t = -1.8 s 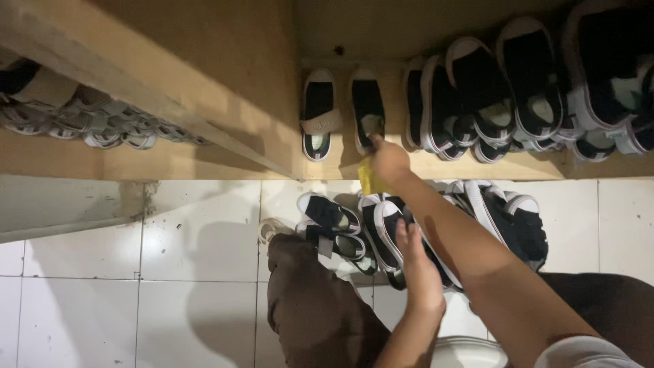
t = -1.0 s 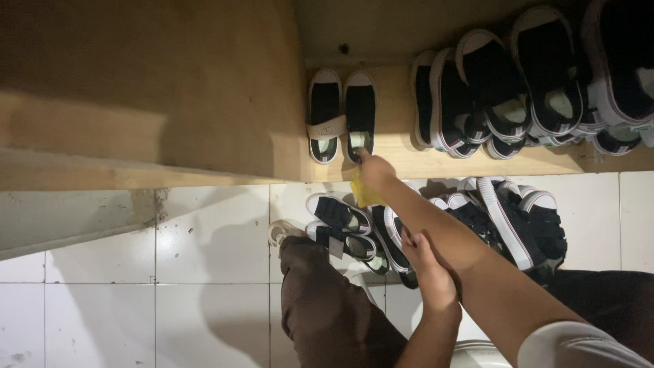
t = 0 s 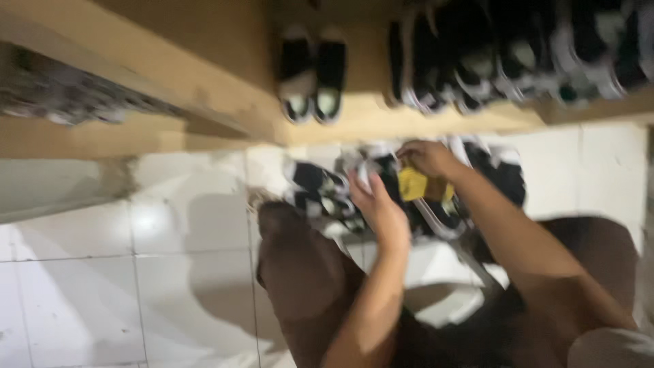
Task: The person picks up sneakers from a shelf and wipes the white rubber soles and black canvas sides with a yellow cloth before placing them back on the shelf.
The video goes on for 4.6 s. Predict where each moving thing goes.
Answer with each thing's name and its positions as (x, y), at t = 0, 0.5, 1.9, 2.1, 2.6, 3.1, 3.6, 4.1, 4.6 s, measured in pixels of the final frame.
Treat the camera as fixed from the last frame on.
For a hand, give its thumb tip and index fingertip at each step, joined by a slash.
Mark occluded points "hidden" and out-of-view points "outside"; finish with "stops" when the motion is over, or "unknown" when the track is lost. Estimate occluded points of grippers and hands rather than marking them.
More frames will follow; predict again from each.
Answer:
yellow cloth: (413, 184) (494, 223) (502, 208) (541, 224) (502, 271) (497, 179) (511, 174) (500, 180) (492, 181)
black velcro sneaker: (473, 169) (478, 161) (490, 170) (513, 181) (435, 205) (480, 238) (468, 235) (459, 234) (467, 237)
left hand: (371, 177)/(353, 176) (387, 167)/(369, 161) (425, 188)/(418, 182) (435, 189)/(428, 183) (383, 175)/(410, 156) (427, 194)/(467, 203) (426, 194)/(459, 204) (429, 195)/(443, 187) (437, 185)/(419, 181)
right hand: (404, 158)/(391, 155) (474, 198)/(471, 191) (492, 175)/(500, 181) (528, 180)/(532, 187) (501, 240)/(491, 227) (506, 209)/(494, 197) (501, 204)/(492, 202) (493, 214)/(485, 205) (491, 216)/(480, 201)

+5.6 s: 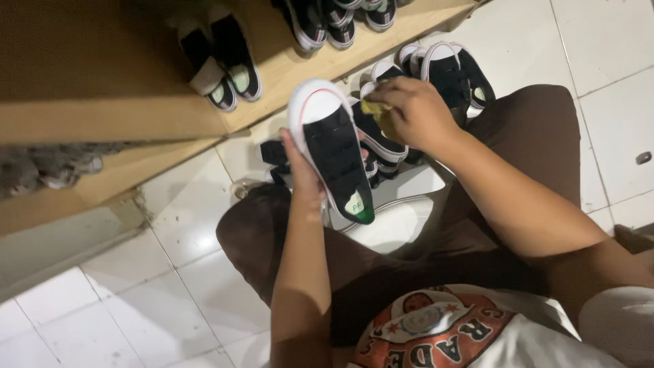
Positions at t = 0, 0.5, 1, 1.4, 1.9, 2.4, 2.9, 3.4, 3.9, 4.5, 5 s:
yellow cloth: (378, 112) (349, 109) (371, 111) (382, 163) (335, 124) (352, 155) (335, 127) (356, 126) (337, 118) (345, 136) (353, 149)
black velcro sneaker: (331, 150) (328, 153) (325, 155) (321, 146) (335, 150) (283, 152) (305, 140) (286, 142) (282, 136) (294, 143) (316, 152)
left hand: (286, 132)/(347, 124) (282, 124)/(321, 115) (284, 126)/(329, 110) (269, 129)/(320, 118) (303, 118)/(314, 128) (234, 129)/(259, 143) (310, 122)/(289, 146) (243, 136)/(272, 153) (234, 155)/(272, 150) (246, 149)/(274, 115) (270, 138)/(311, 117)
right hand: (389, 111)/(369, 104) (371, 128)/(340, 109) (391, 115)/(369, 86) (375, 159)/(365, 159) (359, 144)/(326, 128) (373, 184)/(352, 183) (355, 159)/(322, 143) (371, 151)/(354, 147) (364, 148)/(329, 134) (373, 152)/(339, 129) (371, 146)/(338, 129)

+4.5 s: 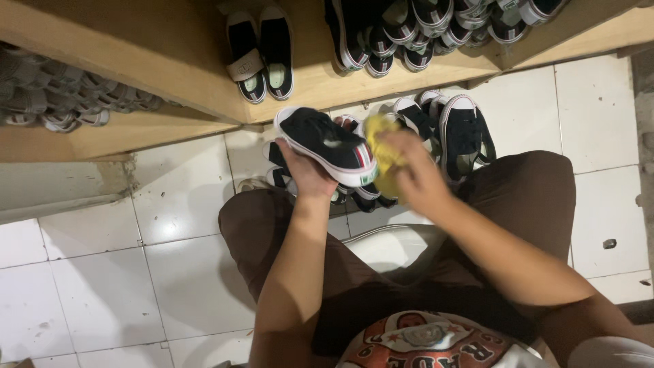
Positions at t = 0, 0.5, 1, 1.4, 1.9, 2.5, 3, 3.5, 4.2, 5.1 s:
yellow cloth: (382, 151) (386, 165) (394, 140) (414, 138) (414, 146) (391, 124) (384, 135) (399, 209) (376, 209) (398, 221)
black velcro sneaker: (326, 146) (348, 159) (354, 160) (359, 158) (365, 161) (364, 161) (352, 150) (314, 145) (330, 139) (349, 160)
left hand: (281, 139)/(315, 116) (313, 133)/(355, 126) (328, 123)/(363, 127) (334, 124)/(365, 128) (346, 131)/(378, 135) (346, 134)/(358, 134) (331, 121)/(357, 117) (281, 139)/(313, 120) (286, 136)/(320, 116) (332, 128)/(311, 139)
right hand: (403, 173)/(380, 142) (402, 167)/(379, 143) (409, 162)/(387, 141) (436, 153)/(414, 128) (431, 146)/(411, 130) (391, 163)/(368, 152) (384, 170)/(369, 145) (388, 223)/(357, 190) (379, 212)/(375, 198) (371, 218)/(367, 193)

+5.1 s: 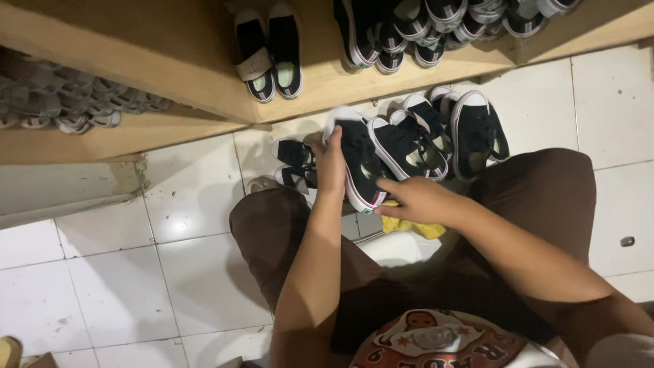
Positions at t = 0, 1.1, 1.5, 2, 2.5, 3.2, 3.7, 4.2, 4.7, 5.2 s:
yellow cloth: (409, 222) (390, 204) (366, 169) (303, 100) (312, 106) (492, 165) (468, 177) (472, 167) (453, 168) (408, 155)
black velcro sneaker: (358, 160) (356, 153) (320, 85) (275, 31) (281, 37) stops
black velcro sneaker with tag: (471, 134) (471, 134) (471, 134) (471, 134) (471, 134) (471, 134) (476, 121) (476, 122) (442, 89) (364, 150)
left hand: (341, 129)/(320, 139) (351, 127)/(349, 124) (314, 133)/(310, 134) (307, 146)/(312, 133) (309, 140)/(317, 132) (310, 129)/(328, 123) (328, 138)/(337, 137) (332, 136)/(342, 137) (351, 133)/(363, 136) (319, 130)/(347, 121)
right hand: (381, 219)/(377, 194) (387, 203)/(378, 182) (342, 148)/(345, 131) (284, 85)/(291, 80) (295, 89)/(307, 72) (477, 155)/(472, 149) (458, 171)/(465, 172) (461, 160)/(471, 163) (457, 124)/(451, 121) (437, 153)/(426, 134)

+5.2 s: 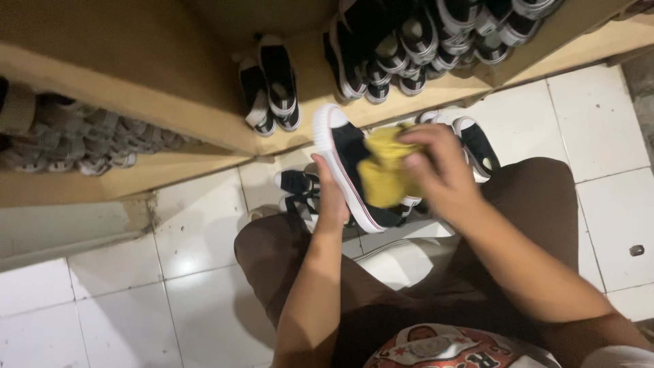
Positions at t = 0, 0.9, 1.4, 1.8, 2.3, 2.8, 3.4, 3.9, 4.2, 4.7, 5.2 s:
yellow cloth: (388, 166) (398, 145) (381, 192) (365, 152) (351, 154) (367, 202) (377, 195) (367, 198) (378, 191) (405, 169) (393, 185)
black velcro sneaker with tag: (355, 169) (387, 191) (344, 162) (361, 170) (345, 159) (329, 156) (308, 166) (310, 173) (321, 169) (356, 190) (349, 181)
left hand: (311, 152)/(338, 143) (384, 174)/(378, 162) (316, 152)/(327, 152) (335, 144)/(345, 143) (326, 143)/(327, 140) (322, 145)/(304, 150) (269, 164)/(282, 161) (272, 171)/(294, 151) (287, 161)/(335, 144) (327, 149)/(374, 153) (319, 158)/(355, 146)
right hand: (413, 162)/(402, 146) (406, 139)/(417, 130) (357, 215)/(357, 203) (358, 163)/(356, 143) (343, 173)/(337, 158) (364, 208)/(364, 196) (381, 214)/(376, 199) (375, 219)/(366, 214) (384, 208)/(372, 197) (410, 169)/(412, 148) (395, 192)/(397, 181)

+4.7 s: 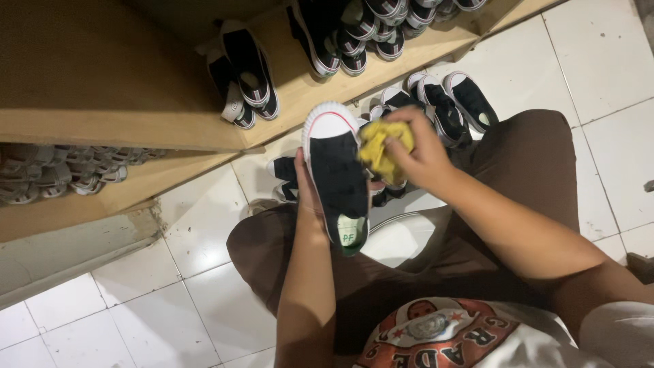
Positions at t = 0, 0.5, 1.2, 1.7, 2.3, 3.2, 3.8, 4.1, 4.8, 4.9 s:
yellow cloth: (384, 147) (376, 165) (364, 168) (381, 109) (377, 113) (376, 146) (402, 165) (378, 138) (385, 161) (384, 166)
black velcro sneaker with tag: (337, 177) (331, 168) (324, 154) (362, 171) (363, 170) (314, 161) (313, 158) (313, 155) stops
left hand: (297, 142)/(350, 135) (293, 151)/(331, 130) (290, 143)/(313, 133) (330, 145)/(350, 142) (334, 148)/(359, 144) (273, 152)/(316, 128) (271, 153)/(307, 126) (270, 151)/(302, 126) (265, 156)/(295, 129) (266, 155)/(292, 132)
right hand: (390, 147)/(389, 124) (379, 172)/(380, 160) (356, 204)/(346, 199) (396, 141)/(369, 128) (386, 142)/(358, 140) (393, 155)/(367, 151) (401, 150)/(378, 151) (393, 148)/(380, 125) (397, 158)/(373, 141) (394, 161)/(370, 147)

